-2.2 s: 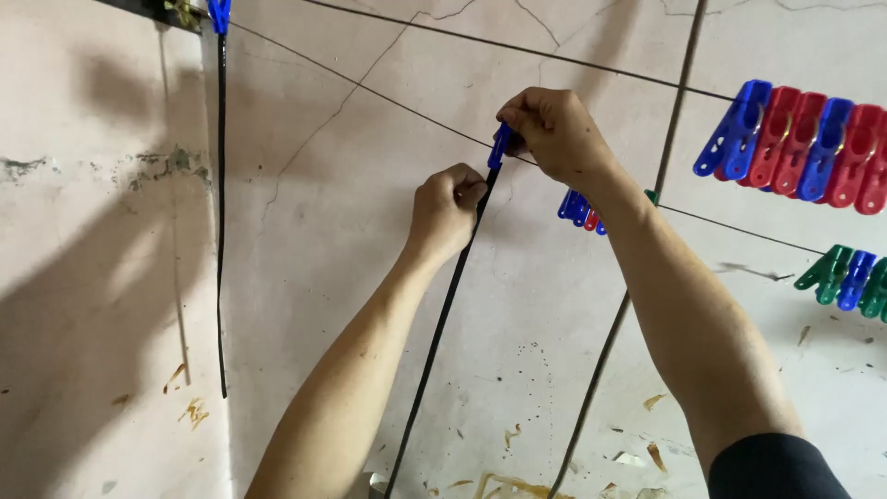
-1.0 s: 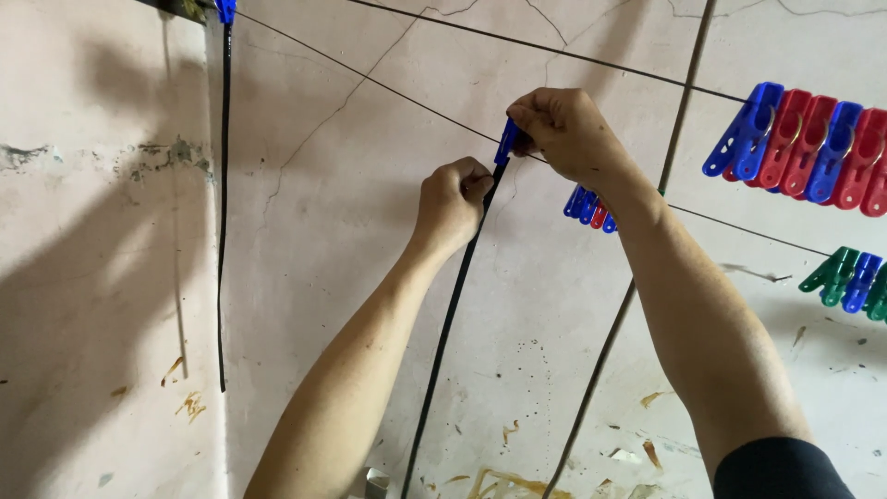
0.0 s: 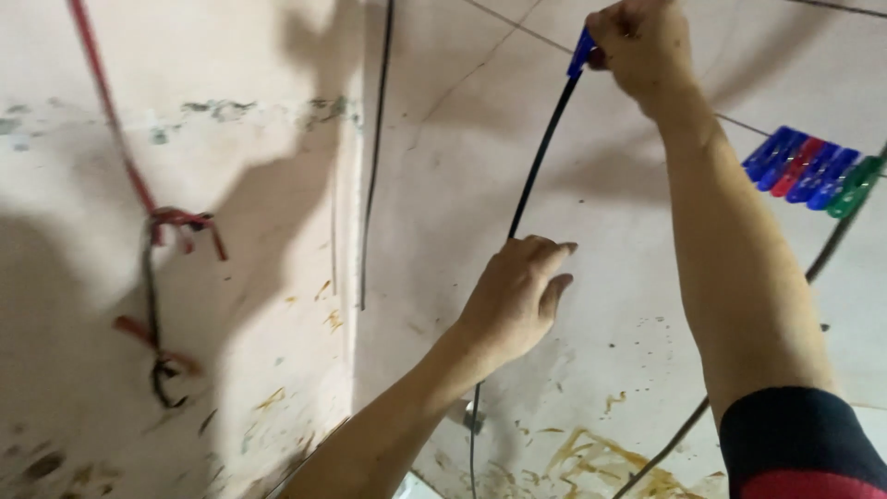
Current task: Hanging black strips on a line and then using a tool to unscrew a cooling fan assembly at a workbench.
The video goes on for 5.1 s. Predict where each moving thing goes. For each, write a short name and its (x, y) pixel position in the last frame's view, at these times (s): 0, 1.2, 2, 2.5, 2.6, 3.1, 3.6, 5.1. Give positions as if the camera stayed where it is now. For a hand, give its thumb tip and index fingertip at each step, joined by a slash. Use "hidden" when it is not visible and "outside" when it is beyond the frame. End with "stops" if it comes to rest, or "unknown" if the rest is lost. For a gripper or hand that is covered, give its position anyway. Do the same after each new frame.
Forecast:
black strip: (516, 229) (435, 178) (405, 184) (379, 190) (377, 224) stops
blue clothespin: (582, 51) outside outside outside hidden hidden hidden hidden
left hand: (566, 280)/(576, 247) (527, 253)/(540, 225) (512, 242)/(520, 218) (530, 292)/(548, 266) (533, 302)/(552, 283) (600, 409)/(616, 324) outside/(647, 452) unknown
right hand: (591, 20)/(587, 41) outside unknown

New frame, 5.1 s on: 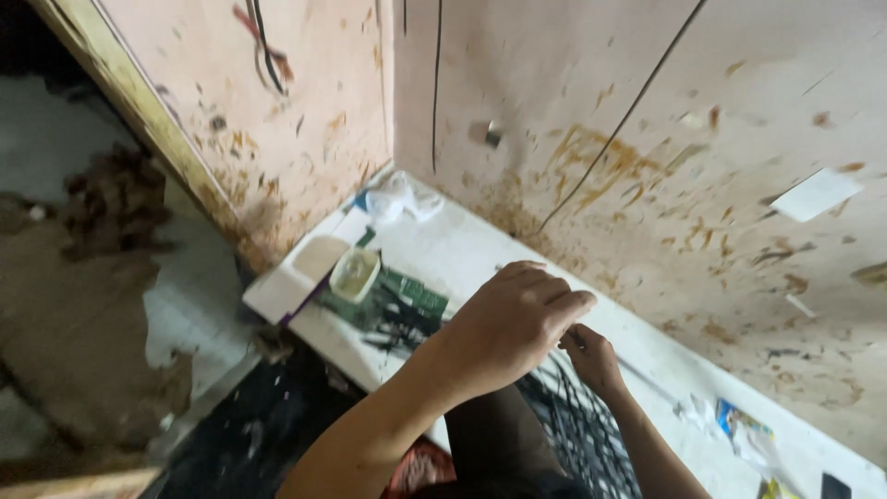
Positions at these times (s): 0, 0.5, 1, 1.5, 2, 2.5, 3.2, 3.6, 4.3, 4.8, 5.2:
black strip: hidden hidden hidden hidden hidden hidden hidden hidden (594, 445) (683, 488) outside
left hand: (567, 314)/(587, 311) (505, 332)/(513, 330) (492, 345)/(492, 343) (522, 375)/(521, 370) (561, 435)/(563, 433) outside outside outside outside outside outside
right hand: (562, 339)/(563, 342) (538, 412)/(543, 412) (536, 423)/(540, 417) (530, 453)/(539, 429) (530, 448)/(540, 427) (547, 447)/(552, 436) (559, 442)/(564, 435) (567, 443)/(575, 432) (593, 449)/(598, 446) (683, 496)/(688, 489) outside

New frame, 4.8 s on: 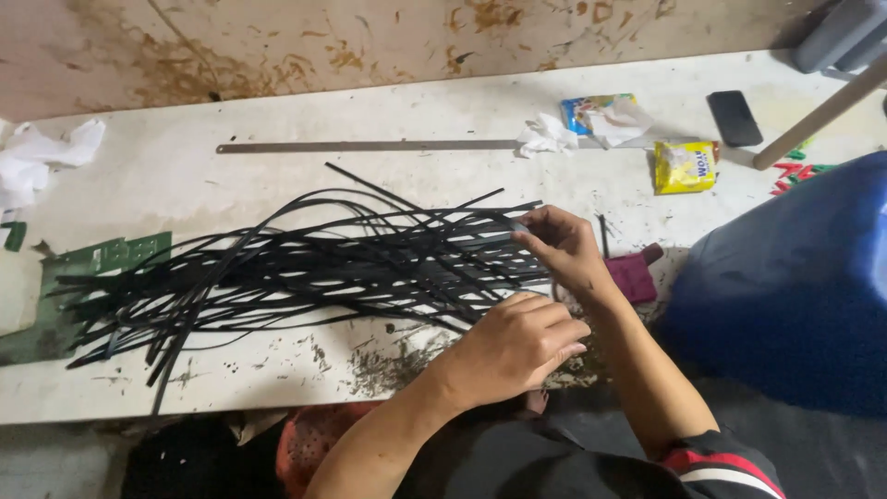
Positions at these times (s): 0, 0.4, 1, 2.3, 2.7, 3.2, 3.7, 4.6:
black strip: (510, 226) (646, 214) (686, 208) outside outside outside outside outside
left hand: (579, 343)/(582, 332) (662, 212)/(669, 197) (676, 194)/(683, 187) outside outside outside outside outside
right hand: (514, 237)/(518, 223) (630, 236)/(633, 216) (704, 239)/(705, 222) outside outside outside outside outside

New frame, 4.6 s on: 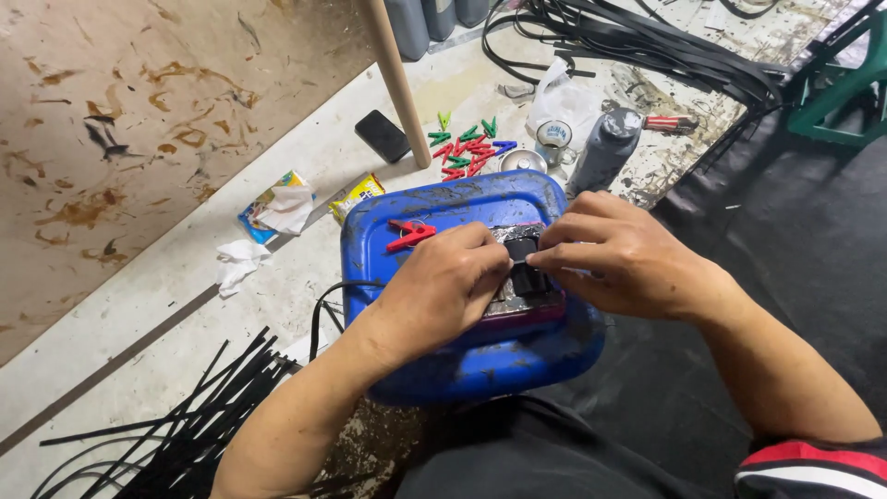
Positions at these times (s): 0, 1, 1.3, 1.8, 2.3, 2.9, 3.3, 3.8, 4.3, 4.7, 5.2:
right hand: (548, 260)/(539, 269) (594, 262)/(566, 259) (555, 269)/(533, 266) (555, 273)/(531, 268) (561, 273)/(538, 268) (561, 268)/(535, 265) (592, 271)/(571, 264) (598, 258)/(566, 265) (597, 260)/(568, 264) (559, 262)/(548, 271) (552, 261)/(542, 270)

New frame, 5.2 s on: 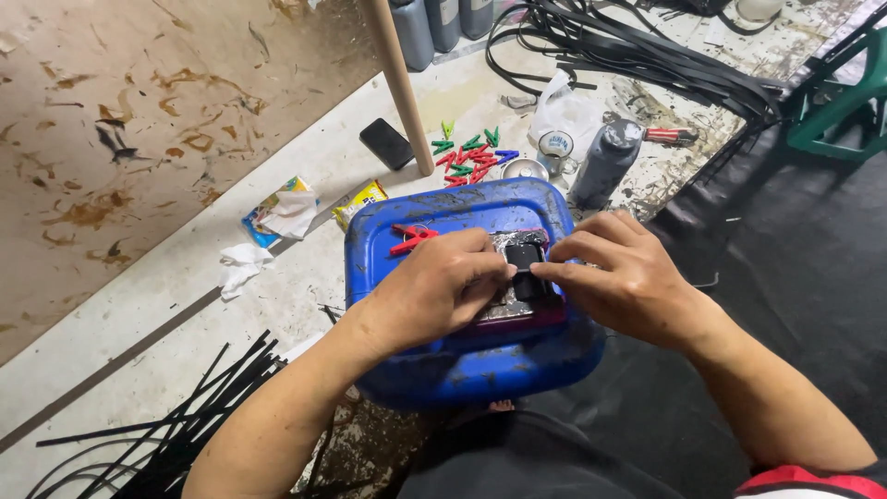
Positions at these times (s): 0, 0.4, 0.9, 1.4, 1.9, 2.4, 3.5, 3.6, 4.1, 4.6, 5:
right hand: (552, 267)/(541, 276) (560, 268)/(547, 271) (578, 264)/(558, 264) (581, 272)/(561, 271) (583, 274)/(575, 276) (589, 270)/(566, 267) (593, 274)/(570, 267) (586, 273)/(561, 269) (590, 270)/(562, 268) (589, 272)/(563, 269) (579, 278)/(548, 271)

